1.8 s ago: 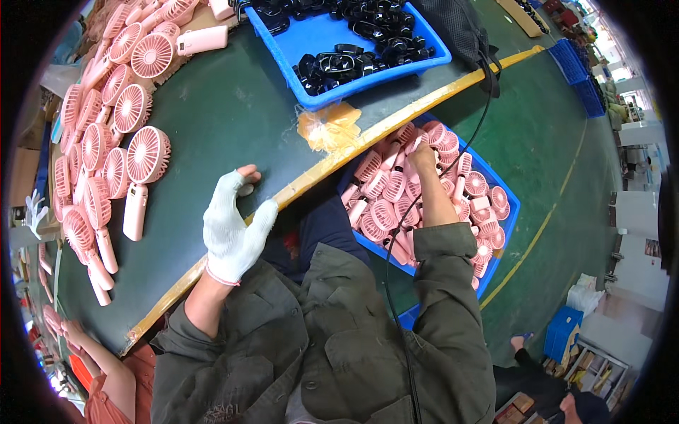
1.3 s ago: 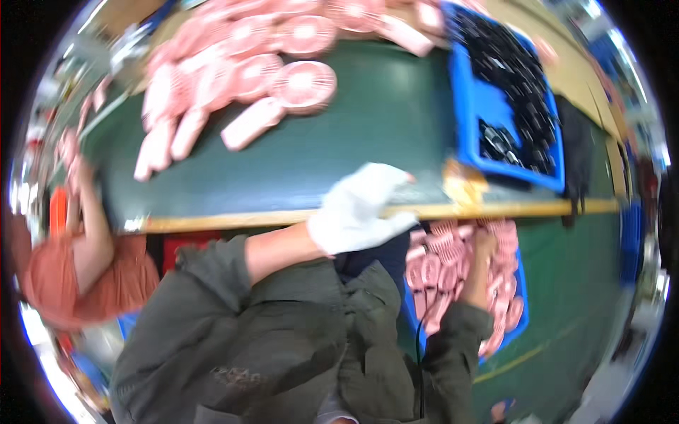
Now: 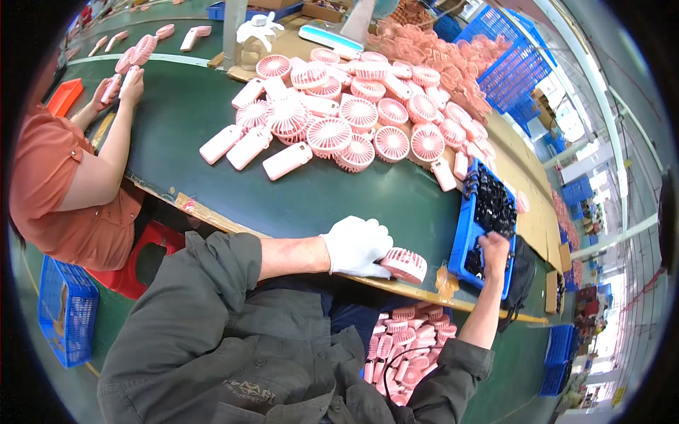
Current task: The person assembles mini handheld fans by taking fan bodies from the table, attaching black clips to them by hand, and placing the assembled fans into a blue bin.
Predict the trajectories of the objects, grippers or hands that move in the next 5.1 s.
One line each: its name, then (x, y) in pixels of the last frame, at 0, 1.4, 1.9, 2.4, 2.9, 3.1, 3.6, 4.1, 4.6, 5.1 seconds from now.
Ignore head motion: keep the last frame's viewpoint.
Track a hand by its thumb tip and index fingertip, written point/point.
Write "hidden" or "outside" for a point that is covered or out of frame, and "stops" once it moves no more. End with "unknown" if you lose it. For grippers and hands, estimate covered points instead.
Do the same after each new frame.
pink handheld fan: (397, 264) (411, 264) (412, 282) (428, 290) (461, 371) (444, 384) hidden hidden hidden hidden
black plastic clip: hidden (385, 280) (402, 294) (407, 304) hidden hidden hidden hidden hidden hidden
pink handheld fan: (315, 144) (315, 144) (315, 144) (315, 144) (315, 144) (315, 144) (315, 145) (352, 198) (373, 228) (377, 192)
left hand: (385, 273)/(374, 251) (402, 292)/(400, 282) (406, 271)/(401, 296) (415, 272)/(415, 278) (328, 194)/(331, 179) (315, 177)/(311, 153) (299, 167)/(296, 146) (334, 216)/(334, 192) (354, 232)/(356, 217) (368, 202)/(351, 204)
right hand: (482, 238)/(485, 245) (425, 294)/(405, 292) (427, 292)/(399, 276) (409, 309)/(436, 284) (445, 369)/(448, 371) (447, 370)/(448, 371) (490, 251)/(492, 251) (481, 238)/(484, 235) (403, 303)/(416, 298) (400, 297)/(410, 300)

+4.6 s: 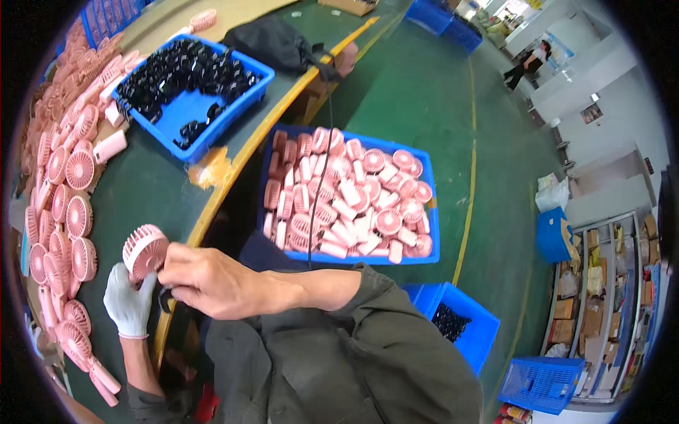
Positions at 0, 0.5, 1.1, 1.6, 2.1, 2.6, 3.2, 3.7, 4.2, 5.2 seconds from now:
pink handheld fan: (144, 254) (107, 252) (127, 281) (118, 304) (155, 272) (218, 213) (347, 133) (365, 168) hidden hidden
black plastic clip: (165, 300) (167, 295) (151, 316) (142, 328) (185, 294) (218, 240) (334, 141) hidden hidden hidden
pink handheld fan: hidden hidden hidden hidden hidden hidden (63, 285) (70, 263) (151, 228) (128, 224)
left hand: (147, 276)/(131, 275) (115, 266)/(121, 278) (129, 343)/(137, 307) (128, 328)/(141, 311) (137, 300)/(147, 273) (181, 241)/(230, 235) (196, 256)/(175, 238) (78, 291)/(50, 274) (166, 268)/(140, 238) (144, 244)/(134, 255)
right hand: (176, 295)/(166, 285) (173, 291)/(174, 285) (160, 340)/(149, 328) (171, 330)/(176, 309) (170, 308)/(153, 279) (223, 230)/(195, 231) (316, 155)/(316, 129) (363, 151)/(372, 161) (200, 104)/(207, 96) (195, 100)/(194, 88)

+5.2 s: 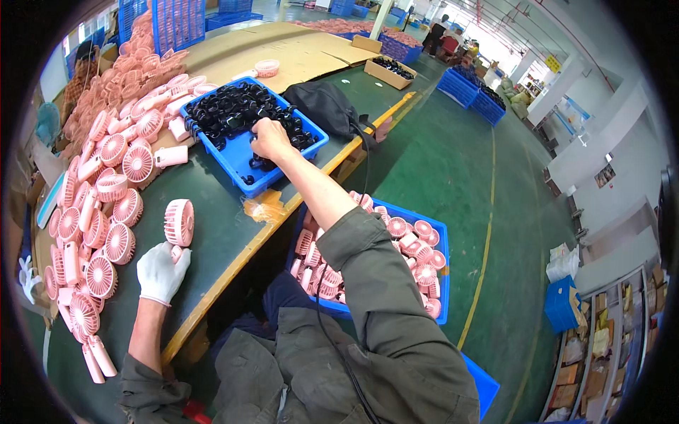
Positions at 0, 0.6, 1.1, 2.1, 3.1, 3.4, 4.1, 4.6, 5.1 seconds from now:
pink handheld fan: (178, 229) (169, 262) (233, 269) (281, 275) (414, 225) (415, 225) hidden hidden hidden
black plastic clip: hidden (237, 270) (230, 309) (284, 289) hidden hidden hidden hidden hidden
pink handheld fan: (89, 328) (89, 328) (89, 328) (89, 328) (89, 328) (102, 321) (136, 305) (175, 278) (186, 271)
left hand: (186, 252)/(172, 258) (196, 287)/(195, 278) (233, 301)/(230, 288) (256, 275)/(285, 313) (200, 288)/(186, 266) (107, 328)/(86, 327) (136, 318)/(124, 319) (182, 295)/(155, 284) (185, 286)/(167, 279)
right hand: (256, 142)/(256, 131) (238, 278)/(233, 265) (251, 301)/(247, 303) (271, 293)/(266, 267) (398, 221)/(397, 224) (383, 234)/(388, 235) (270, 140)/(279, 135) (256, 129)/(261, 126) (245, 247)/(236, 225)

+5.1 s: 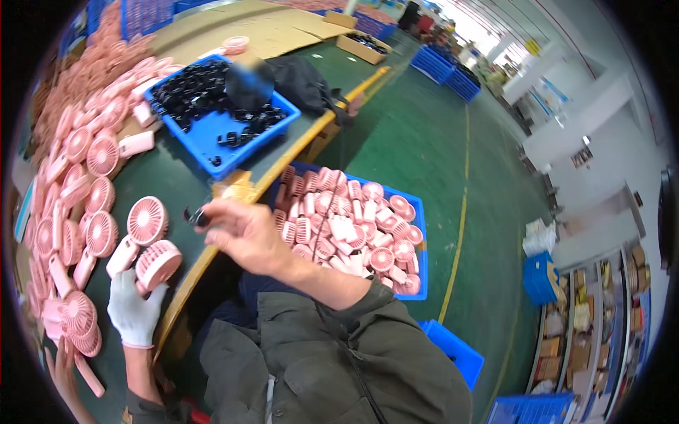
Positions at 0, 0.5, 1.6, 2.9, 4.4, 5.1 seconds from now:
pink handheld fan: (156, 267) (103, 269) (161, 259) (379, 212) hidden hidden
black plastic clip: (197, 217) (207, 254) hidden hidden hidden hidden
pink handheld fan: (140, 231) (140, 231) (140, 231) (140, 231) (137, 230) (184, 243)
black plastic clip: hidden hidden hidden hidden (221, 243) (195, 283)
left hand: (157, 284)/(139, 279) (96, 277)/(113, 297) (180, 285)/(190, 285) (132, 252)/(115, 248) (138, 249)/(152, 243) (207, 277)/(214, 272)
right hand: (211, 236)/(200, 212) (210, 271)/(212, 247) (212, 276)/(202, 285) (381, 213)/(391, 214) (223, 258)/(221, 239) (244, 264)/(232, 274)

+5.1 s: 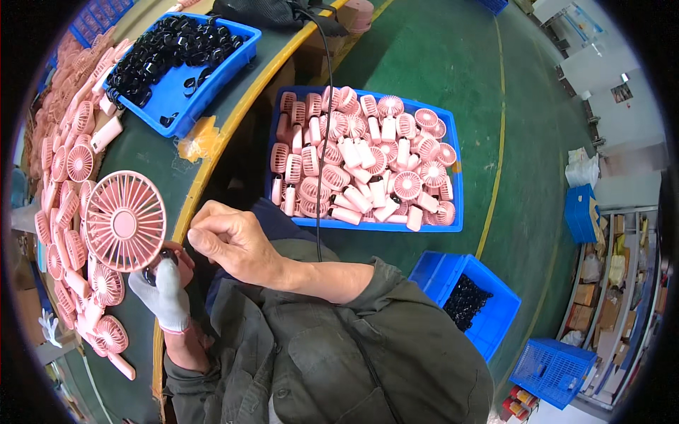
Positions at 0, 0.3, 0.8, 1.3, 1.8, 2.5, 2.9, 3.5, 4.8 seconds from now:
pink handheld fan: (132, 230) (192, 202) (207, 209) (439, 136) hidden hidden hidden hidden hidden
black plastic clip: (158, 265) (205, 243) (221, 241) hidden hidden hidden hidden hidden hidden
pink handheld fan: (103, 293) (103, 293) (103, 293) (103, 293) (115, 270) (139, 215) (136, 231) (115, 273) (159, 234)
black plastic clip: hidden hidden hidden hidden hidden hidden (184, 253) hidden (182, 267)
left hand: (169, 255)/(178, 246) (186, 229)/(211, 232) (186, 229)/(234, 240) (141, 284)/(122, 274) (134, 290)/(103, 274) (139, 240)/(129, 247) (137, 252)/(133, 260) (164, 268)/(146, 262) (189, 254)/(187, 245)
right hand: (191, 238)/(191, 247) (205, 215)/(192, 228) (209, 248)/(203, 197) (412, 143)/(418, 150) (323, 83)/(326, 84) (167, 66)/(169, 64) (191, 253)/(185, 250) (171, 291)/(176, 280) (202, 222)/(195, 240)

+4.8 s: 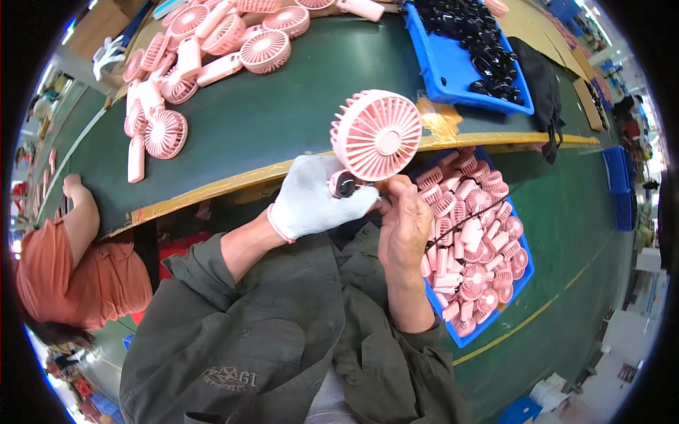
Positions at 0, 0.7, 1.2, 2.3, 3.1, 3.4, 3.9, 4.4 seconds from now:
pink handheld fan: (369, 144) (402, 175) (544, 244) hidden hidden hidden hidden hidden
black plastic clip: (344, 184) (385, 212) hidden hidden hidden hidden hidden hidden
pink handheld fan: (161, 123) (161, 123) (161, 123) (296, 113) (319, 95) (317, 102) (314, 105) (275, 93)
black plastic clip: hidden hidden hidden hidden hidden hidden (390, 87) (343, 186)
left hand: (371, 189)/(367, 176) (355, 163)/(376, 176) (317, 199)/(312, 163) (286, 147)/(267, 114) (310, 114)/(282, 111) (298, 124)/(277, 111) (292, 125)/(275, 115) (278, 134)/(291, 125)
right hand: (411, 184)/(381, 183) (358, 199)/(383, 164) (523, 238)/(526, 235) (424, 12)/(430, 16) (411, 21)/(412, 22) (404, 34)/(407, 36) (387, 109)/(395, 91) (340, 208)/(350, 180)

